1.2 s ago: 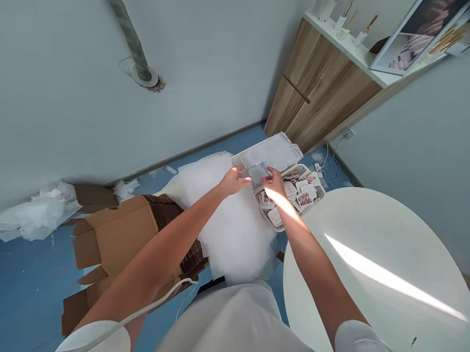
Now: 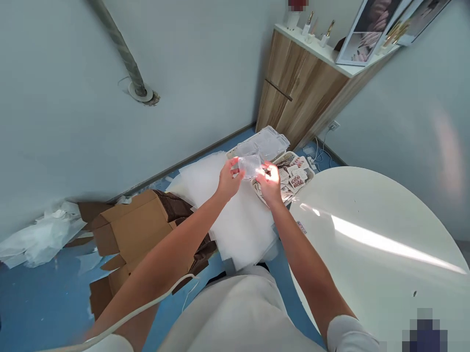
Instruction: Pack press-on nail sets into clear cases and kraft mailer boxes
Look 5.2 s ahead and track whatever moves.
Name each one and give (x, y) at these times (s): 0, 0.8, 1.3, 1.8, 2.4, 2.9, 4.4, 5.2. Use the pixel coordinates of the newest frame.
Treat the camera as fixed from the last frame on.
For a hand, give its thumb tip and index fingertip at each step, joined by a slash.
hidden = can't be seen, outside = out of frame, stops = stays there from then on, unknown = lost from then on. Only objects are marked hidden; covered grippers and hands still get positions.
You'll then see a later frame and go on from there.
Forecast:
small clear plastic hinged case: (250, 166) (336, 306) (395, 347) (392, 340) (400, 347) outside (353, 306) (347, 291)
left hand: (245, 173)/(239, 159) (329, 306)/(321, 270) (390, 351)/(375, 325) (397, 342)/(383, 320) outside/(393, 315) outside/(400, 330) (341, 314)/(338, 295) (332, 301)/(334, 285)
right hand: (259, 175)/(264, 163) (355, 319)/(349, 300) outside/(384, 345) outside/(400, 334) outside outside (358, 330)/(357, 311) (350, 318)/(350, 302)

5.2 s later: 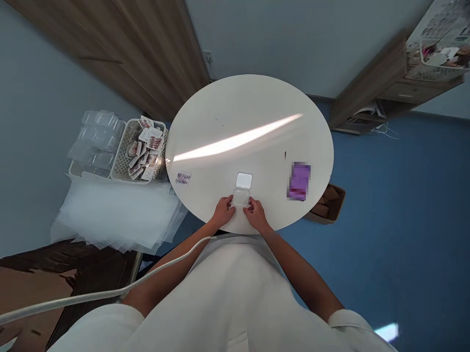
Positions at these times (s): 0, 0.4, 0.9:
left hand: (233, 208)/(234, 196) (234, 207)/(234, 194) (196, 197)/(198, 187)
right hand: (245, 209)/(247, 197) (245, 208)/(249, 195) (232, 199)/(238, 187)

